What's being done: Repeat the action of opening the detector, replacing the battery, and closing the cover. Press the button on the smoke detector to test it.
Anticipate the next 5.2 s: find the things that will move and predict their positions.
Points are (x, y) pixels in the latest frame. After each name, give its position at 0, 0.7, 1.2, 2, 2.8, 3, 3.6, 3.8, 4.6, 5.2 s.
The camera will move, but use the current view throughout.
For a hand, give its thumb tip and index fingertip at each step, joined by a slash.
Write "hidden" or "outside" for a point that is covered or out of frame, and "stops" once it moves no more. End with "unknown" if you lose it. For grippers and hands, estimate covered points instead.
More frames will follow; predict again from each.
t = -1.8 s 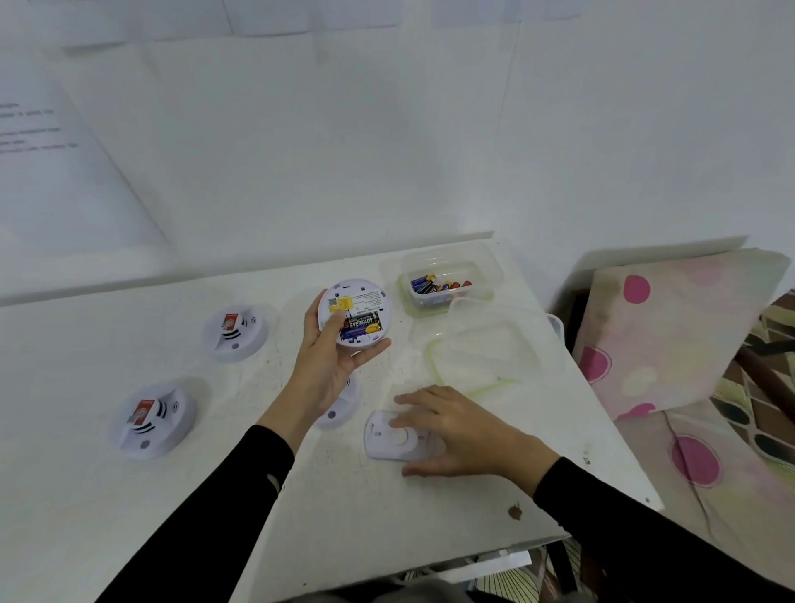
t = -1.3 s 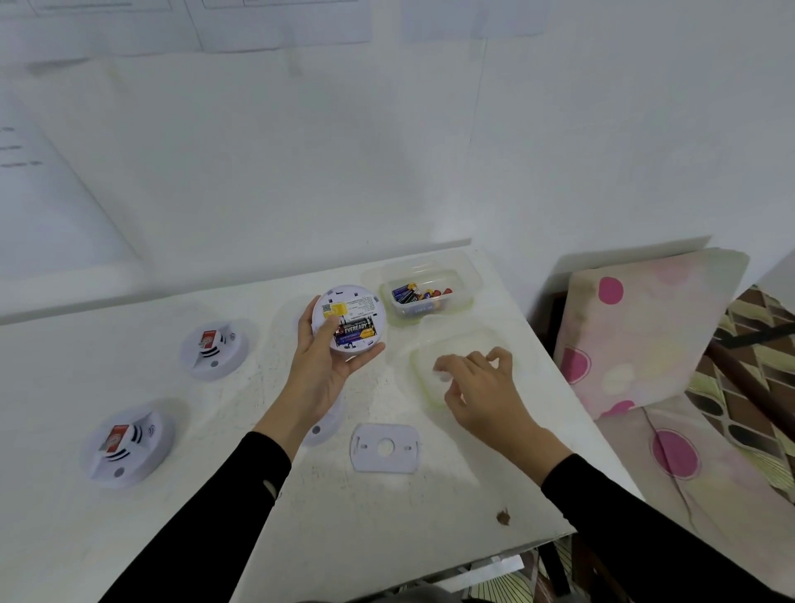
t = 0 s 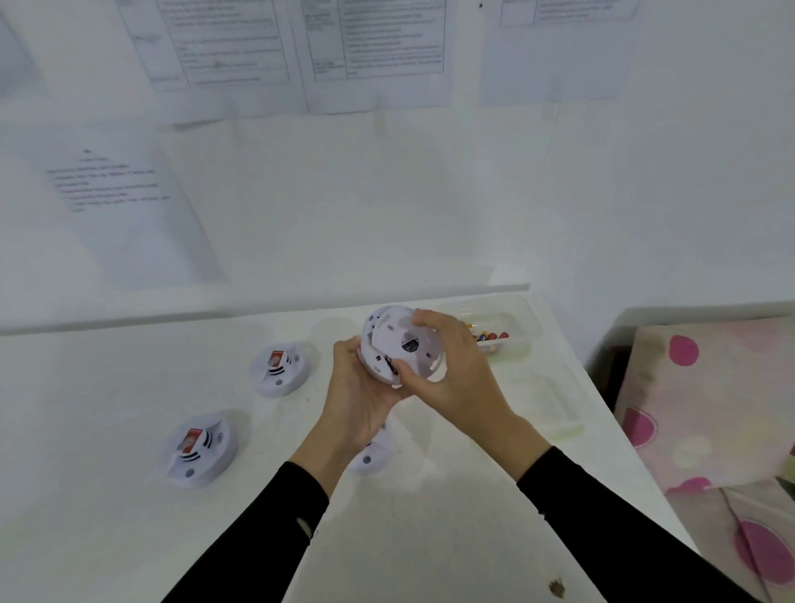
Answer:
white round smoke detector: (393, 344) (392, 337) (388, 328) (386, 323) (381, 316) (363, 317) (201, 361) (169, 367) (182, 365) (180, 368)
white detector back cover plate: (407, 342) (396, 335) (391, 330) (392, 321) (389, 314) (374, 314) hidden hidden hidden hidden
left hand: (370, 343)/(407, 332) (367, 315)/(395, 299) (359, 311)/(385, 292) (360, 304)/(384, 284) (353, 302)/(373, 281) (361, 303)/(356, 276) (214, 399)/(194, 331) (191, 399)/(177, 341) (161, 369)/(168, 351) (158, 374)/(164, 354)
right hand: (399, 364)/(413, 320) (388, 358)/(401, 309) (382, 351)/(401, 305) (387, 341)/(408, 294) (370, 326)/(407, 293) (373, 309)/(378, 302) (228, 362)/(232, 348) (172, 385)/(197, 355) (180, 388)/(204, 348) (176, 394)/(202, 351)

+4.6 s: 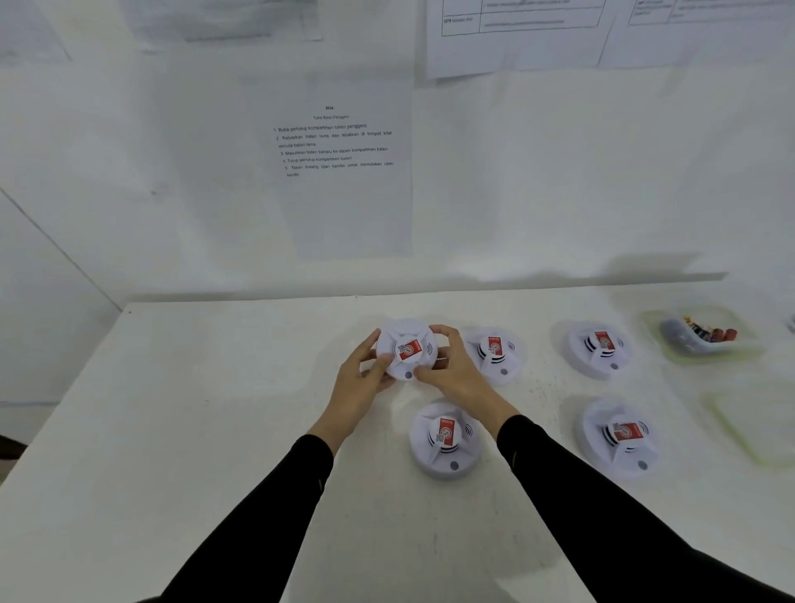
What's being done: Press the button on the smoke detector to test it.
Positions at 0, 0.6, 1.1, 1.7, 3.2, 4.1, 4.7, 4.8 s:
right hand: (411, 373)/(425, 331) (407, 379)/(423, 334) (408, 377)/(425, 333) (409, 377)/(425, 334) (427, 354)/(424, 334) stops

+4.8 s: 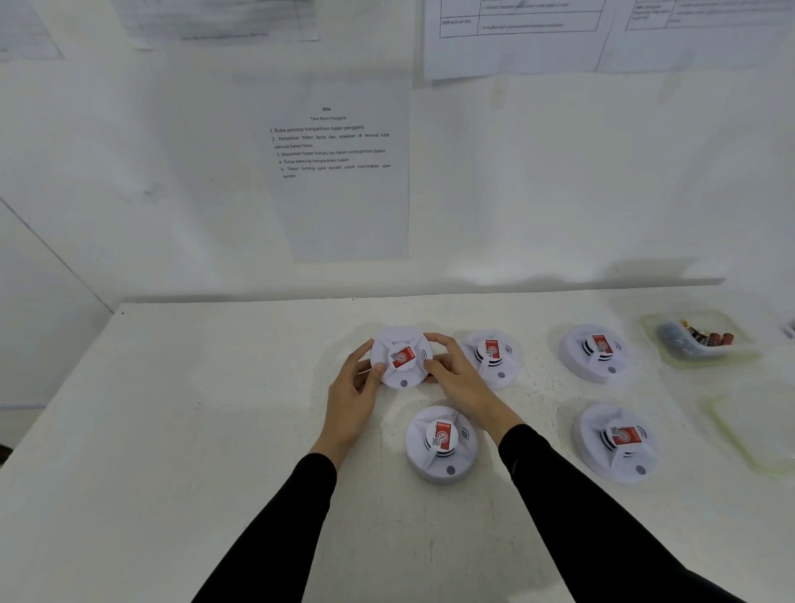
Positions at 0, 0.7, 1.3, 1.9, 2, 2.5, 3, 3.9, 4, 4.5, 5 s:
white round smoke detector: (492, 357) (492, 357) (492, 357) (492, 357) (492, 357) (501, 356) (511, 356) stops
left hand: (382, 363)/(373, 341) (383, 364)/(373, 342) (374, 366)/(368, 350) (364, 350)/(370, 334) (413, 342)/(421, 327) (483, 356)/(472, 351) (494, 363)/(483, 341) stops
right hand: (425, 360)/(422, 338) (425, 360)/(422, 338) (422, 362)/(422, 340) (475, 352)/(455, 335) (518, 351)/(498, 331) (511, 378)/(522, 348) (517, 384)/(522, 335) (514, 381)/(522, 334) (515, 381)/(521, 334) (525, 385)/(522, 339) (525, 384)/(523, 337)

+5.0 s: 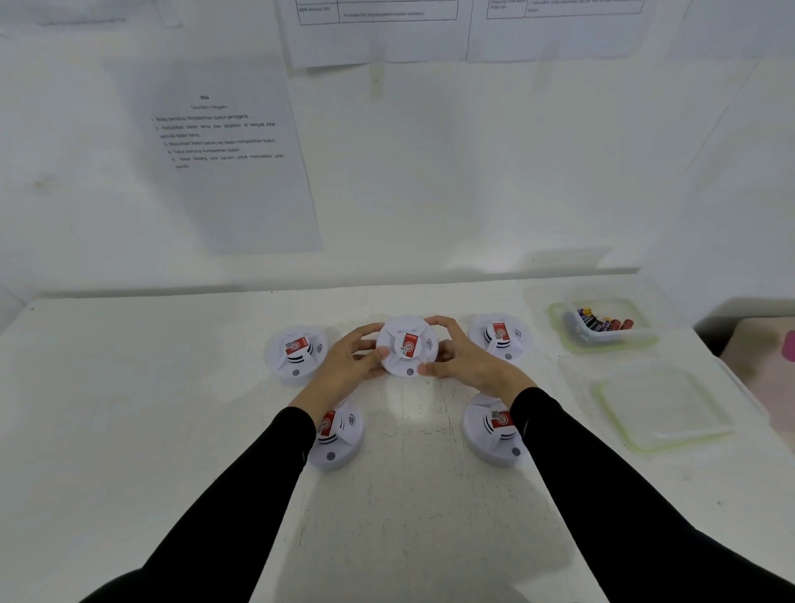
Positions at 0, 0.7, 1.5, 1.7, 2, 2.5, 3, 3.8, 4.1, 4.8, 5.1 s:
left hand: (387, 348)/(385, 326) (388, 348)/(385, 326) (387, 349)/(384, 327) (388, 349)/(385, 327) (388, 351)/(385, 330) (387, 356)/(388, 345) (388, 326)/(389, 318) (489, 343)/(481, 326) (488, 346)/(482, 326) (486, 346)/(477, 325) (486, 347)/(475, 326)
right hand: (419, 372)/(423, 326) (418, 371)/(422, 325) (419, 371)/(423, 327) (419, 371)/(423, 327) (418, 373)/(420, 327) (418, 375)/(417, 339) (471, 337)/(461, 329) (515, 362)/(530, 334) (515, 359)/(526, 316) stops

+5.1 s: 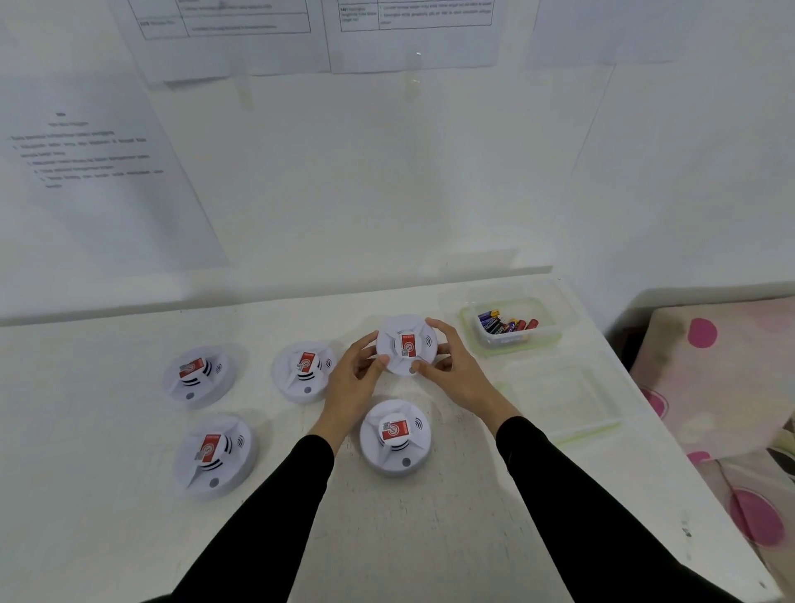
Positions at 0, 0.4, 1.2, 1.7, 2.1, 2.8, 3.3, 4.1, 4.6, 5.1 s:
left hand: (385, 355)/(378, 334) (386, 355)/(378, 334) (385, 356)/(379, 335) (385, 356)/(379, 334) (385, 356)/(379, 334) (385, 356)/(379, 333) (384, 358)/(378, 334) (376, 374)/(369, 356) (373, 439)/(365, 413) (371, 449)/(365, 414)
right hand: (412, 364)/(424, 322) (413, 364)/(425, 323) (415, 359)/(427, 320) (416, 359)/(428, 320) (415, 360)/(427, 321) (416, 361)/(427, 322) (417, 359)/(429, 321) (424, 377)/(439, 348) (409, 455)/(423, 411) (407, 470)/(425, 415)

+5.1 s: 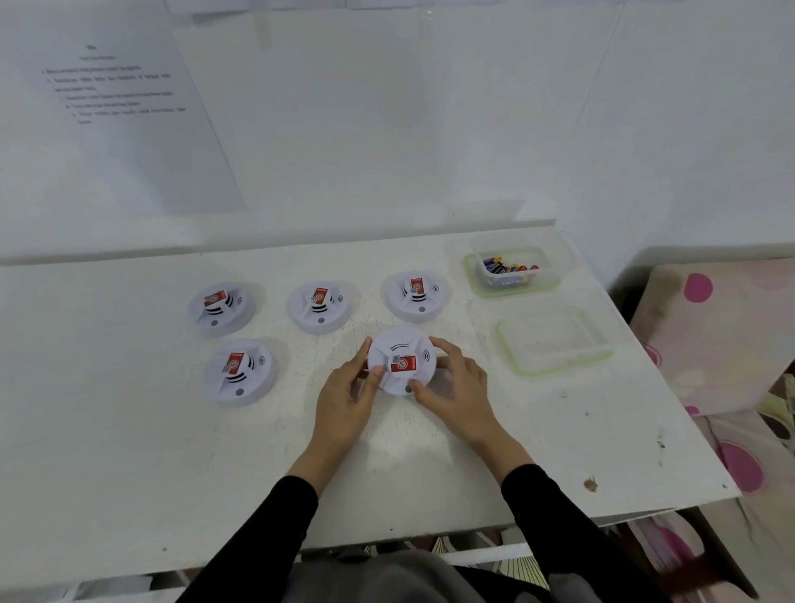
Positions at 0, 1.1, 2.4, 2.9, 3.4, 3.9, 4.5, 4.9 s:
white round smoke detector: (401, 361) (402, 360) (400, 361) (401, 362) (401, 362) (400, 361) (399, 362) (385, 367)
left hand: (379, 365)/(374, 338) (379, 365)/(372, 336) (379, 366)/(376, 337) (379, 366)/(375, 338) (379, 366)/(373, 338) (378, 366)/(376, 338) (375, 365)/(368, 337) (360, 370)/(358, 358)
right hand: (411, 382)/(428, 338) (410, 382)/(429, 338) (427, 370)/(426, 340) (426, 372)/(427, 341) (428, 371)/(428, 339) (426, 371)/(429, 339) (426, 370)/(427, 336) (413, 373)/(412, 343)

